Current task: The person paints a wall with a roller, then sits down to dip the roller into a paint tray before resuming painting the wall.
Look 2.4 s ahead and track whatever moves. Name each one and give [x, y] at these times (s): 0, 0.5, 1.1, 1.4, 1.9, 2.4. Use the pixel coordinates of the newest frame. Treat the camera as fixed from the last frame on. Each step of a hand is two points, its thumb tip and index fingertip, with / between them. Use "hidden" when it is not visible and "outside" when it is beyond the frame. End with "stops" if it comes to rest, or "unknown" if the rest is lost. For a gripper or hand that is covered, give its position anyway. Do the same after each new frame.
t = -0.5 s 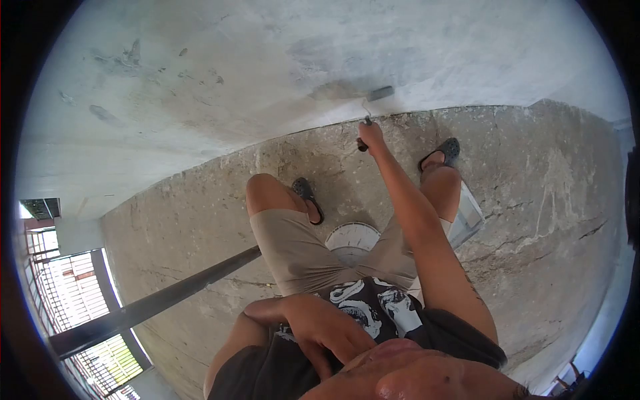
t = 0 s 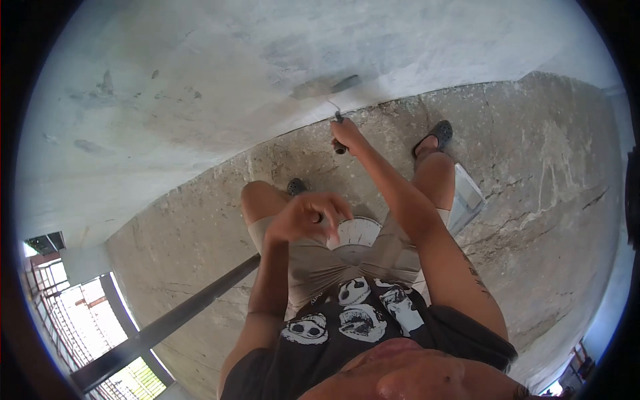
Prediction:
small paint roller with black handle: [336, 107] [340, 109] [324, 91] [322, 78] [329, 118] [271, 89]
left hand: [338, 241]/[335, 231] [328, 173]/[325, 164] [333, 174]/[327, 166] [330, 177]/[324, 170] stops
right hand: [333, 124]/[333, 129] [337, 123]/[340, 130] [327, 118]/[330, 121] [324, 109]/[321, 110] [334, 136]/[341, 139] [271, 114]/[284, 116]

